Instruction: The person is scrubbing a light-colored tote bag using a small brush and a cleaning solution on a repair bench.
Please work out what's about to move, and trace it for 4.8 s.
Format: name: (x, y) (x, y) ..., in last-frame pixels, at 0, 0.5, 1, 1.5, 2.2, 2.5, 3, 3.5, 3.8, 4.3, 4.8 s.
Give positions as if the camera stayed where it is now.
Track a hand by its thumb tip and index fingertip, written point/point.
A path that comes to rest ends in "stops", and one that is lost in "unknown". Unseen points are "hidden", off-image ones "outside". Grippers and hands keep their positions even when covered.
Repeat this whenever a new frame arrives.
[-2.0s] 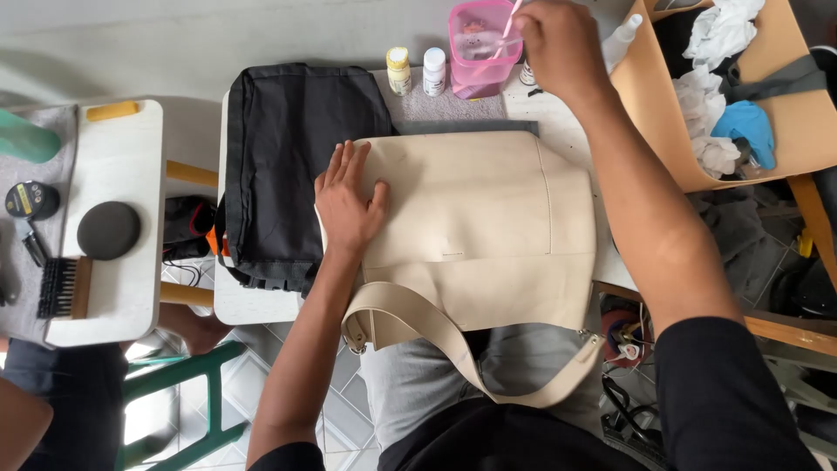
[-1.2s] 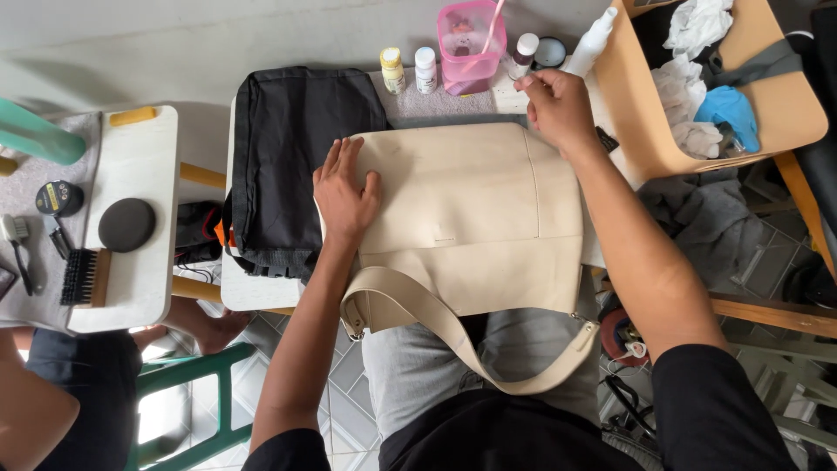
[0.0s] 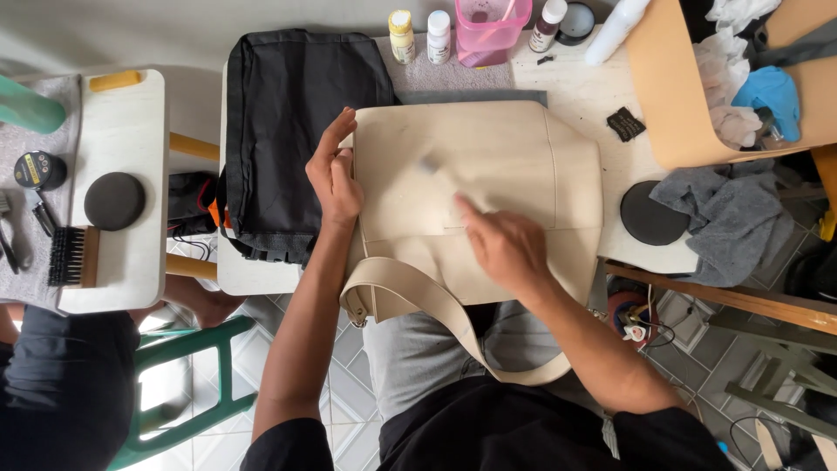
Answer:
small clear toothbrush: (451, 187) (440, 182) (422, 194) (412, 205) (464, 176) (419, 253) (458, 246) (498, 229) (481, 250) (478, 250) (505, 244)
right hand: (471, 226)/(455, 201) (458, 218)/(443, 194) (443, 227)/(422, 205) (437, 225)/(416, 206) (487, 210)/(465, 186) (454, 271)/(428, 260) (490, 270)/(465, 258) (522, 260)/(500, 243) (509, 276)/(489, 262) (505, 272)/(484, 256) (537, 270)/(517, 256)

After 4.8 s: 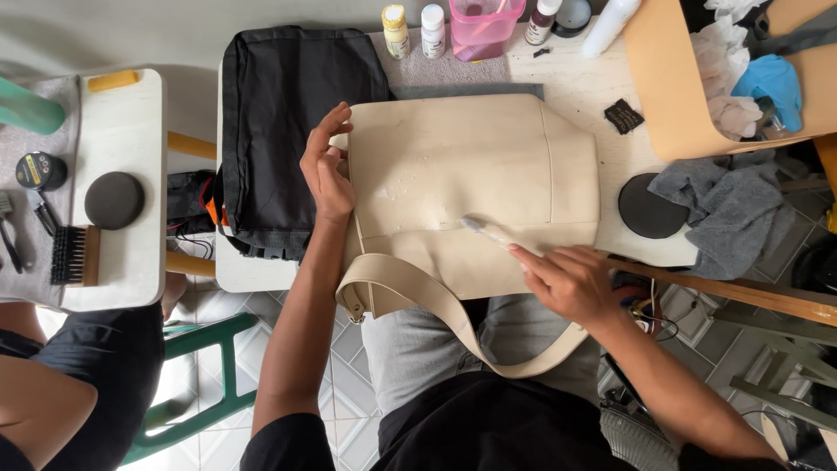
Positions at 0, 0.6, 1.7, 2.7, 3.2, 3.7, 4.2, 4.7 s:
small clear toothbrush: (500, 239) (488, 237) (433, 224) (480, 99) (395, 199) (396, 243) (433, 245) (416, 250)
left hand: (333, 152)/(351, 114) (333, 152)/(350, 114) (329, 152)/(347, 115) (317, 153)/(334, 115) (307, 143)/(334, 115) stops
right hand: (533, 265)/(512, 251) (511, 267)/(492, 254) (459, 251)/(441, 230) (509, 105)/(496, 111) (413, 231)/(392, 208) (421, 271)/(399, 253) (457, 269)/(434, 255) (446, 268)/(422, 255)

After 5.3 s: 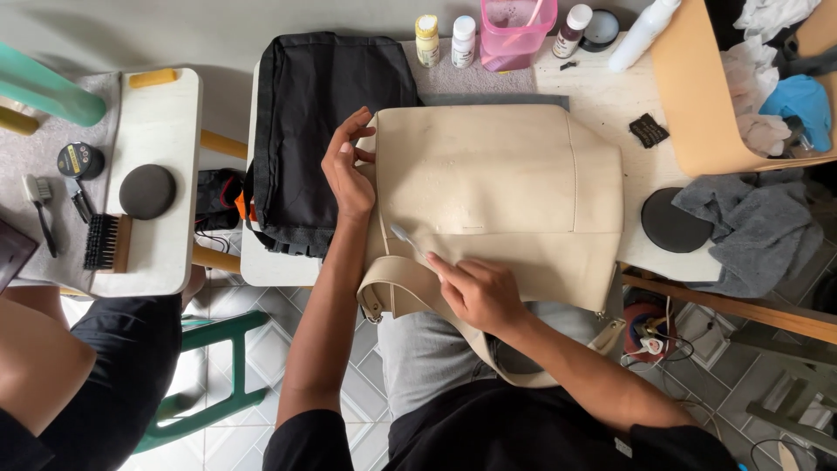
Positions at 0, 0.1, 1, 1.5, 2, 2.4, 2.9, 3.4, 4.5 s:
small clear toothbrush: (422, 250) (439, 275) (461, 268) (480, 256) (442, 256) (424, 268) (472, 274) (471, 262) (466, 306)
left hand: (345, 144)/(369, 117) (344, 143)/(369, 116) (347, 145)/(370, 116) (354, 144)/(376, 114) (353, 145)/(375, 115) (353, 144)/(377, 115) (347, 143)/(371, 115) (341, 362)/(380, 374) (388, 317)/(418, 296)
right hand: (448, 275)/(426, 257) (462, 293)/(441, 277) (486, 289)/(468, 278) (494, 281)/(479, 270) (465, 276)/(446, 261) (447, 294)/(429, 277) (493, 287)/(480, 283) (489, 287)/(471, 271) (490, 324)/(473, 315)

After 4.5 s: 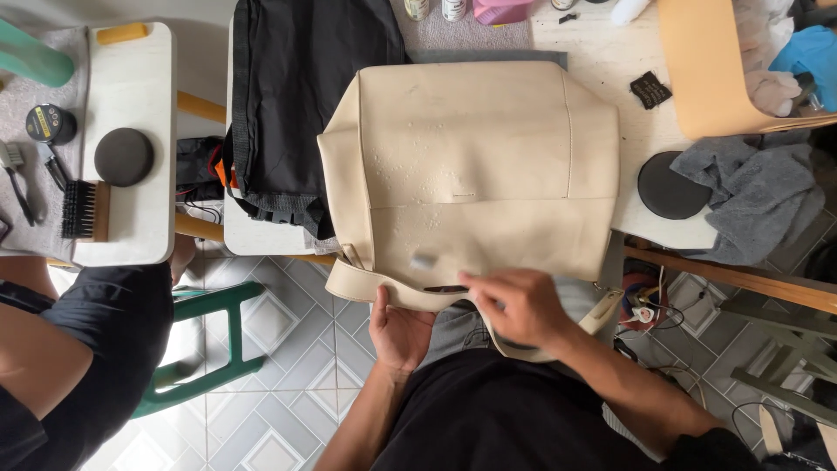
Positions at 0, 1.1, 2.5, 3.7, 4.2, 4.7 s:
small clear toothbrush: (452, 272) (459, 261) hidden (417, 256) (414, 245) (421, 266)
left hand: (374, 284)/(405, 263) (373, 292)/(407, 266) (352, 321)/(388, 269) (313, 340)/(364, 256) (309, 338)/(365, 254) (294, 337)/(358, 240)
right hand: (477, 290)/(459, 281) (483, 284)/(469, 273) outside (446, 250)/(434, 255) (439, 241)/(429, 244) (447, 266)/(437, 269)

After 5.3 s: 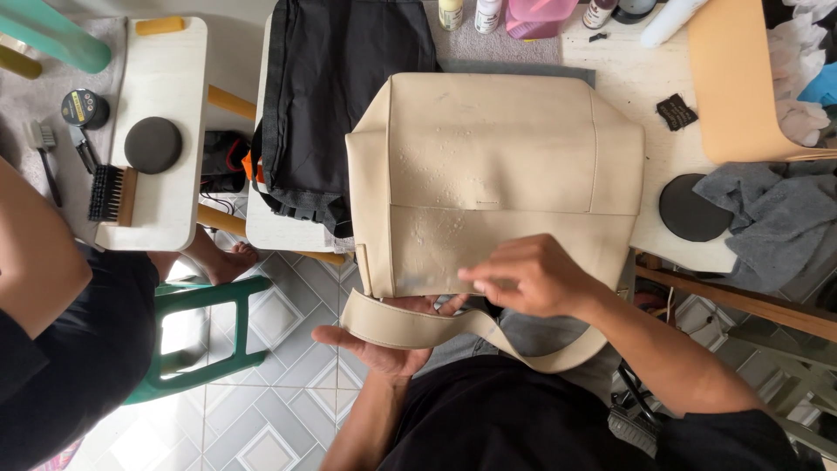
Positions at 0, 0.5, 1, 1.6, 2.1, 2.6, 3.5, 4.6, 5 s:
small clear toothbrush: (449, 279) (463, 263) (484, 249) (485, 255) (488, 250) (477, 249) (489, 262) (505, 285) (518, 269)
left hand: (318, 340)/(386, 249) (317, 336)/(385, 246) (325, 332)/(388, 254) (340, 308)/(401, 251) (346, 294)/(417, 236) (341, 299)/(415, 227) (330, 300)/(417, 227) (334, 303)/(417, 233) (341, 300)/(420, 234)
right hand: (479, 283)/(465, 282) (493, 277)/(480, 273) (512, 266)/(498, 258) (513, 277)/(501, 267) (512, 272)/(502, 260) (504, 273)/(489, 265) (511, 279)/(501, 274) (523, 305)/(517, 308) (538, 290)/(529, 283)

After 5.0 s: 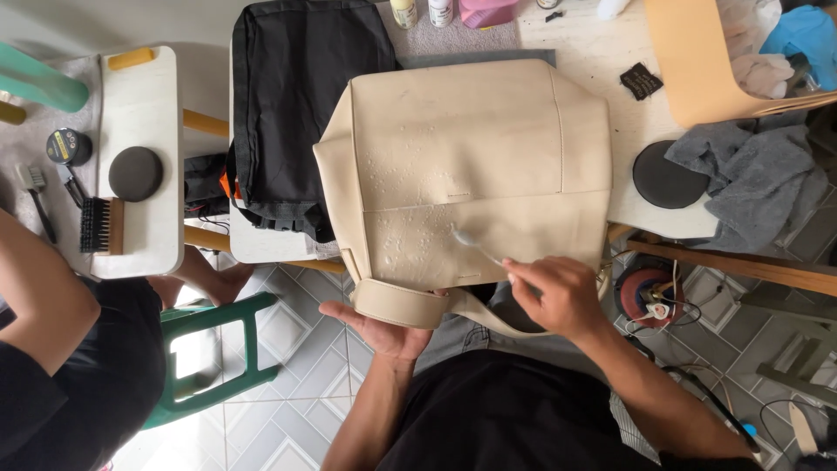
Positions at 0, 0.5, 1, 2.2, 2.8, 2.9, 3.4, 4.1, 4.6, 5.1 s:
small clear toothbrush: (492, 255) (499, 247) (499, 226) (429, 233) outside outside (479, 233) (478, 234) (494, 254) (487, 279)
left hand: (317, 306)/(389, 233) (317, 308)/(389, 235) (318, 308)/(388, 236) (302, 307)/(379, 231) (322, 326)/(377, 240) (337, 334)/(378, 252) (319, 327)/(383, 231) (331, 327)/(393, 236) stops
right hand: (514, 274)/(504, 267) (520, 272)/(512, 264) (513, 252)/(504, 242) (450, 251)/(441, 244) outside outside (510, 246)/(498, 237) (498, 256)/(491, 249) (514, 276)/(505, 268) (506, 297)/(503, 298)

